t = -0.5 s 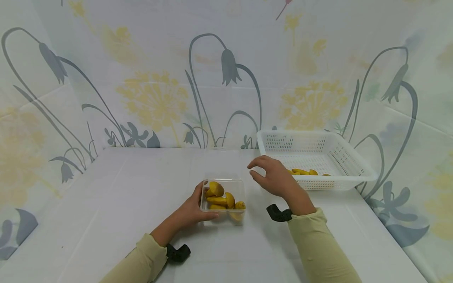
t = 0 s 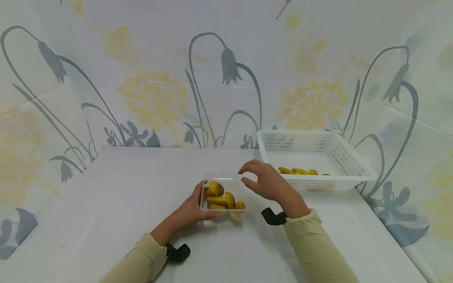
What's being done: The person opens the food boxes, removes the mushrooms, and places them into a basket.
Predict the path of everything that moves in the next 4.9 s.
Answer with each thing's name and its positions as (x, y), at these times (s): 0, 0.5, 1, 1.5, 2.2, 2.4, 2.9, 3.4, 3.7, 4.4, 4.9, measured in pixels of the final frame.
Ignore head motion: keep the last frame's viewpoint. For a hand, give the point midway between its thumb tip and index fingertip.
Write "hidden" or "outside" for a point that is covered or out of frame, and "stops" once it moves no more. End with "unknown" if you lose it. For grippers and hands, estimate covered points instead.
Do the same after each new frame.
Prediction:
yellow mushroom: (222, 200) (222, 200) (222, 200) (222, 200) (221, 200) (221, 199) (224, 196) (225, 194) (226, 192) (238, 180) (250, 171)
right hand: (242, 177) (235, 185) (230, 192) (227, 198) (227, 199) (227, 198) (229, 194) (231, 189) (233, 186) (245, 172) (256, 163)

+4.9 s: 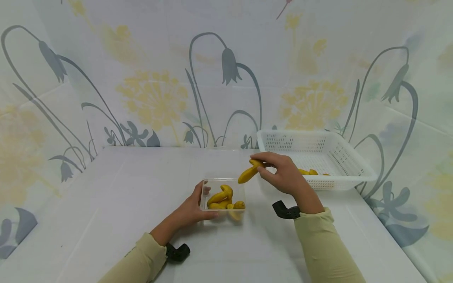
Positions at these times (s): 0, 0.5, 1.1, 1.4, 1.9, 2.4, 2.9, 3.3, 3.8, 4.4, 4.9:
yellow mushroom: (250, 171) (265, 164) (277, 158) (279, 157) (283, 156) (289, 159) (298, 163) (303, 166) (308, 168) (312, 168) (305, 166)
right hand: (256, 163) (273, 155) (286, 149) (288, 148) (291, 148) (298, 149) (305, 152) (309, 154) (311, 157) (312, 160) (309, 161)

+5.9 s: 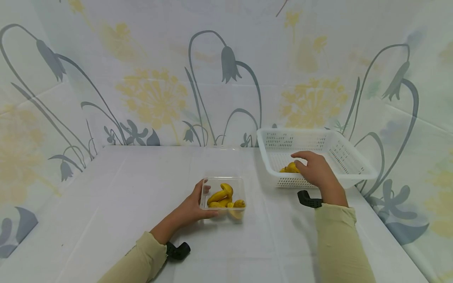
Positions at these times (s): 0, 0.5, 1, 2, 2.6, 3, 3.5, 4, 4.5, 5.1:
right hand: (294, 159) (286, 159) (278, 161) (260, 170) (253, 176) (250, 182) (246, 190) (244, 196) (241, 201) (240, 204)

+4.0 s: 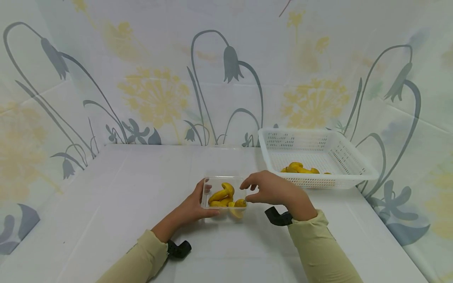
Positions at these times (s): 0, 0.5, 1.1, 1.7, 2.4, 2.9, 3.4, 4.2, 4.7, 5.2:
yellow mushroom: (239, 207) (239, 207) (238, 206) (238, 202) (238, 199) (238, 196) (241, 195) (242, 186) (247, 174) (256, 163)
right hand: (245, 195) (242, 200) (241, 204) (237, 197) (237, 200) (240, 196) (245, 193) (247, 184) (254, 173) (264, 162)

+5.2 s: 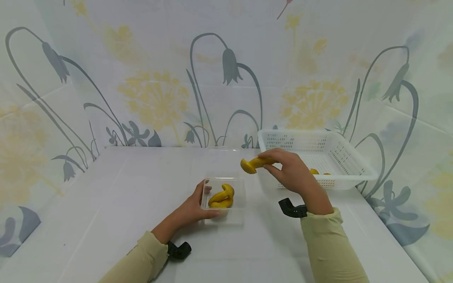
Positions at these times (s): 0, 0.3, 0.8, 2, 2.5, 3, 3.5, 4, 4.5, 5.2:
yellow mushroom: (255, 164) (263, 157) (273, 151) (280, 151) (281, 153) (282, 158) (282, 160) (284, 164) (283, 164) (280, 167)
right hand: (263, 163) (270, 157) (281, 152) (287, 150) (289, 152) (288, 156) (289, 158) (288, 159) (291, 157) (286, 160)

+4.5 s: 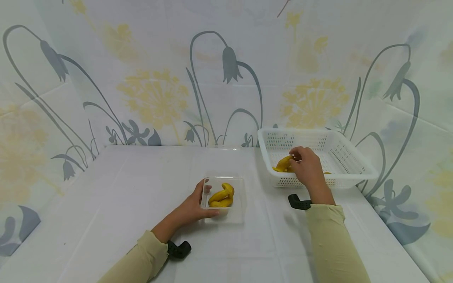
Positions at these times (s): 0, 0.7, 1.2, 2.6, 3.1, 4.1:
right hand: (292, 156) (286, 159) (278, 160) (244, 173) (233, 183) (227, 193)

